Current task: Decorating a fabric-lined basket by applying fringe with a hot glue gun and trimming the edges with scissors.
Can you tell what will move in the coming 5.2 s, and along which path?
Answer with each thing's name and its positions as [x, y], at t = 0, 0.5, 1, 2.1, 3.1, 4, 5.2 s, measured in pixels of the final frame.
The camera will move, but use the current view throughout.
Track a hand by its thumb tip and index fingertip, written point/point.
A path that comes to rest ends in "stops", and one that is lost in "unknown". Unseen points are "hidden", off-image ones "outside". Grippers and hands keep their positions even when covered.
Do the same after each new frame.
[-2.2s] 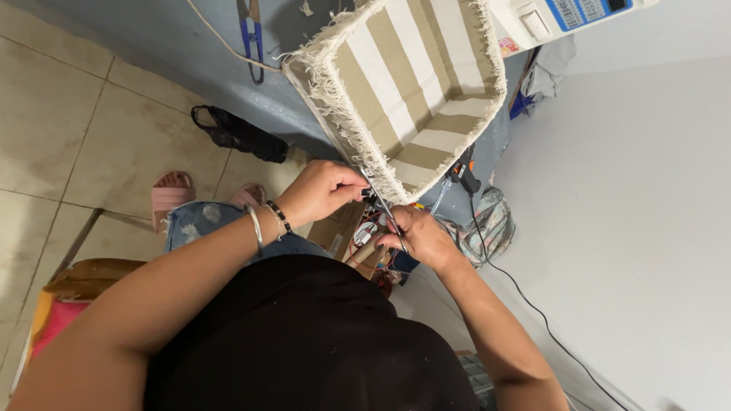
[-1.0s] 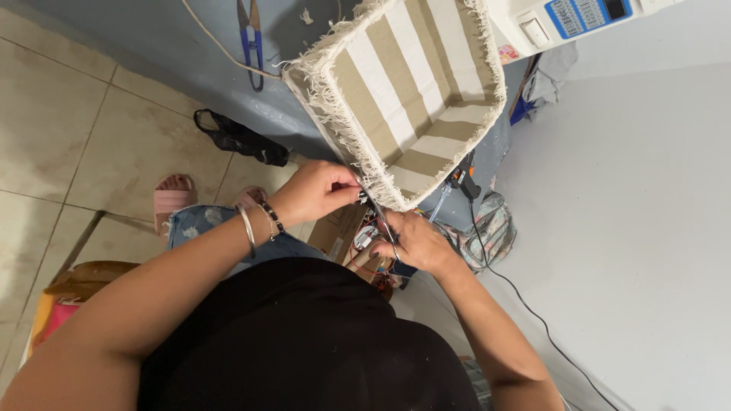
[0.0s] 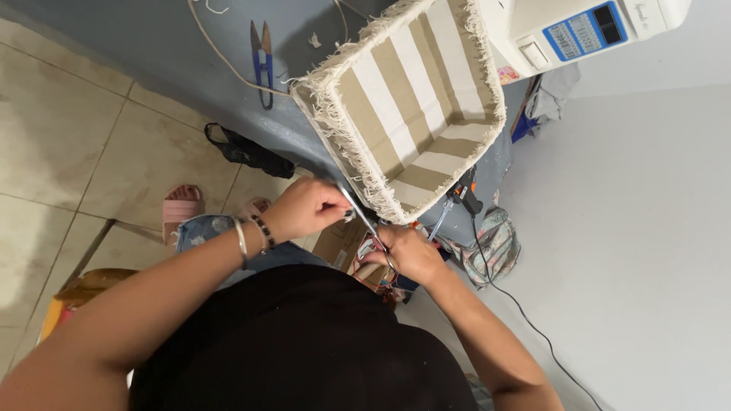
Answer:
silver metal scissors: [369, 226] [416, 263] [381, 225] [377, 213] [372, 221] [369, 208] [365, 210]
left hand: [342, 216]/[347, 213] [249, 130]/[248, 129] [355, 183]/[358, 176] [351, 186]/[348, 195] [342, 170]/[341, 167] [343, 179]/[341, 181] [329, 146]/[333, 139]
right hand: [364, 260]/[381, 251] [413, 296]/[429, 280] [375, 263]/[389, 246] [367, 250]/[386, 241] [359, 267]/[380, 247] [351, 246]/[376, 236] [356, 261]/[379, 255]

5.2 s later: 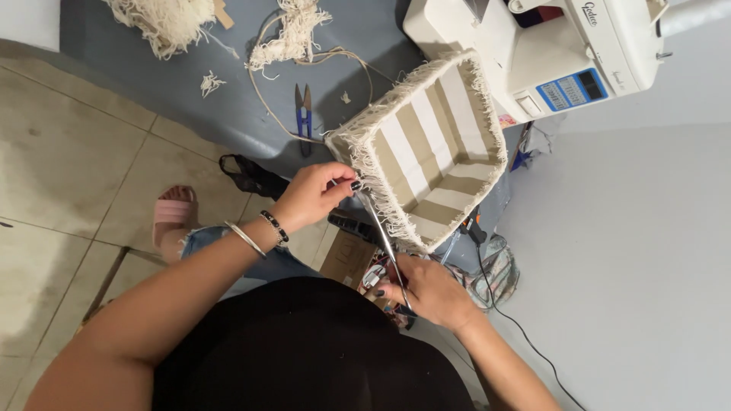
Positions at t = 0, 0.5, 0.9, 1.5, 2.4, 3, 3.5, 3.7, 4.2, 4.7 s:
silver metal scissors: [385, 242] [373, 218] [375, 219] [387, 270] [435, 237] [428, 231] [419, 229] [421, 228] [417, 227] [427, 275]
left hand: [353, 185]/[356, 178] [351, 190]/[356, 189] [354, 190]/[356, 197] [288, 175]/[271, 192] [306, 169]/[316, 145] [305, 185]/[308, 180] [294, 139]/[293, 138] [343, 160]/[348, 151] [323, 161]/[370, 146] [368, 187]/[373, 189]
right hand: [379, 289]/[398, 284] [357, 251]/[383, 253] [358, 254]/[383, 252] [386, 314]/[388, 305] [405, 244]/[420, 242] [400, 242]/[413, 240] [397, 243]/[407, 244] [397, 241]/[408, 244] [398, 243]/[409, 242] [407, 272]/[412, 276]

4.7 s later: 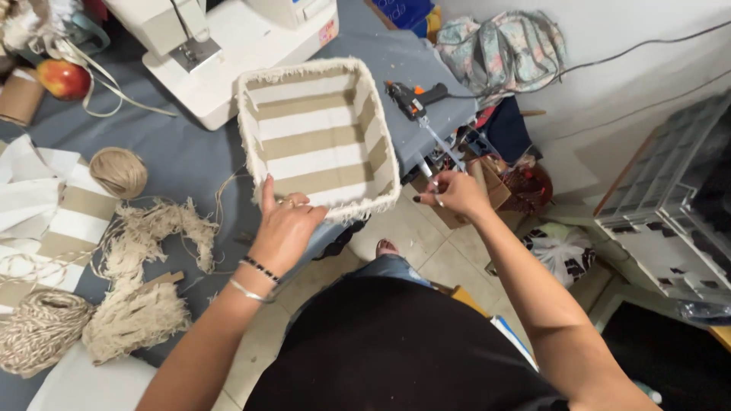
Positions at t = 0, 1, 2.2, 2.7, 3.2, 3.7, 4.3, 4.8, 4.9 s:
striped fabric-lined basket with fringe: [316, 139] [279, 149] [313, 137] [315, 143] [315, 147] [317, 150] [313, 141] [327, 136] [322, 133]
silver metal scissors: [432, 178] [370, 111] hidden hidden hidden hidden hidden hidden hidden
left hand: [317, 221]/[320, 216] [340, 201]/[327, 184] [355, 215]/[347, 213] [340, 224]/[337, 227] [336, 216]/[328, 216] [358, 219]/[358, 224] [348, 205]/[341, 210] [274, 188]/[250, 188] [272, 170]/[254, 184]
right hand: [418, 198]/[429, 190] [394, 129]/[391, 125] [361, 193]/[343, 180] [362, 197]/[344, 192] [360, 196]/[343, 195] [360, 201]/[343, 197] [360, 192]/[344, 182] [385, 72]/[381, 54] [371, 85]/[367, 73]

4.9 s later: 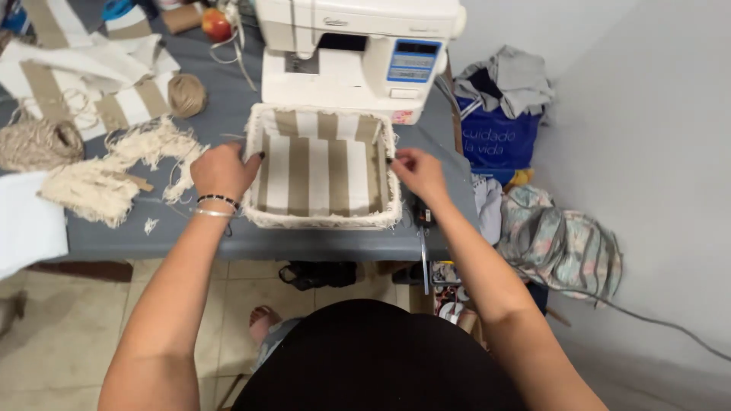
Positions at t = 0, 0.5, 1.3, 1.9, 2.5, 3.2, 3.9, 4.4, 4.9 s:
striped fabric-lined basket with fringe: [322, 167] [320, 178] [335, 182] [351, 183] [358, 182] [357, 180] [339, 178] [323, 183] [296, 175]
silver metal scissors: hidden hidden [395, 185] [395, 185] [395, 185] [395, 185] [395, 185] [395, 185] [378, 202]
left hand: [259, 160]/[242, 160] [262, 133]/[257, 132] [358, 238]/[358, 227] [384, 220]/[390, 212] [387, 214]/[390, 205] [396, 212]/[396, 203] [381, 214]/[380, 186] [335, 253]/[334, 243] [269, 239]/[280, 238]
right hand: [390, 163]/[397, 154] [387, 215]/[388, 209] [368, 245]/[368, 241] [389, 217]/[390, 208] [381, 209]/[382, 206] [395, 201]/[395, 194] [379, 205]/[388, 197] [396, 211]/[394, 206] [383, 241]/[389, 219]

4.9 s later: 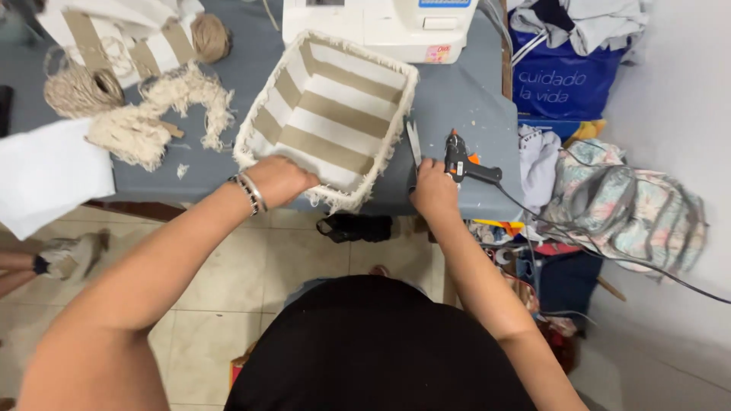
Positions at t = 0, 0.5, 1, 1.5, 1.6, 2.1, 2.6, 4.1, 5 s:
silver metal scissors: [416, 152] [422, 189] [383, 263] [366, 223] [369, 221] [368, 222] [388, 241] [345, 220] [358, 206]
left hand: [299, 186]/[311, 185] [301, 227]/[299, 210] [333, 217]/[332, 212] [337, 216]/[335, 213] [335, 217]/[334, 213] [338, 223]/[338, 218] [334, 210]/[334, 204] [329, 214]/[333, 220] [325, 227]/[326, 220]
right hand: [419, 195]/[427, 171] [423, 231]/[443, 218] [391, 299]/[398, 273] [371, 255]/[383, 231] [375, 252]/[386, 231] [375, 252]/[390, 237] [393, 277]/[409, 247] [351, 254]/[372, 235] [361, 237]/[365, 218]

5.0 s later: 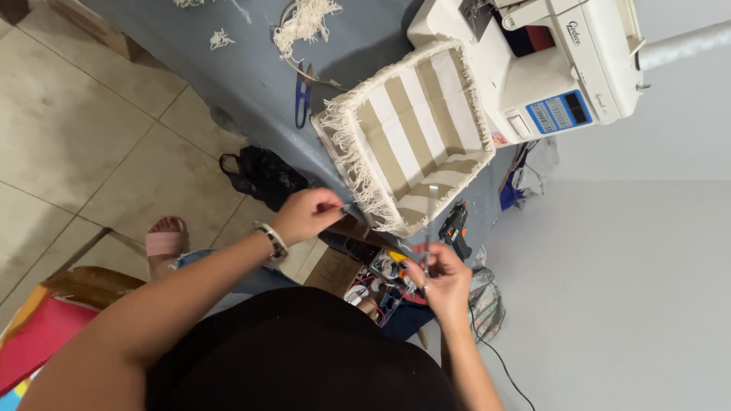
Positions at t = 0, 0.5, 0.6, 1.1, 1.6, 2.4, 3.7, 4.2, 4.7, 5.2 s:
silver metal scissors: [426, 242] [425, 244] [429, 244] [454, 225] [445, 219] [439, 218] [445, 215] [435, 217] [418, 239] [339, 177]
left hand: [342, 220]/[343, 211] [330, 186]/[328, 176] [312, 185]/[313, 181] [305, 173]/[303, 169] [305, 158]/[308, 151] [310, 147]/[311, 139] [283, 167]/[283, 165] [324, 170]/[329, 152] [332, 184]/[337, 178] [332, 173]/[334, 185]
right hand: [400, 264]/[414, 250] [418, 240]/[414, 247] [425, 241]/[415, 244] [437, 223]/[428, 225] [420, 237]/[434, 229] [327, 163]/[323, 167] [421, 235]/[435, 232] [409, 239]/[429, 227] [417, 297]/[409, 285] [337, 233]/[356, 228]

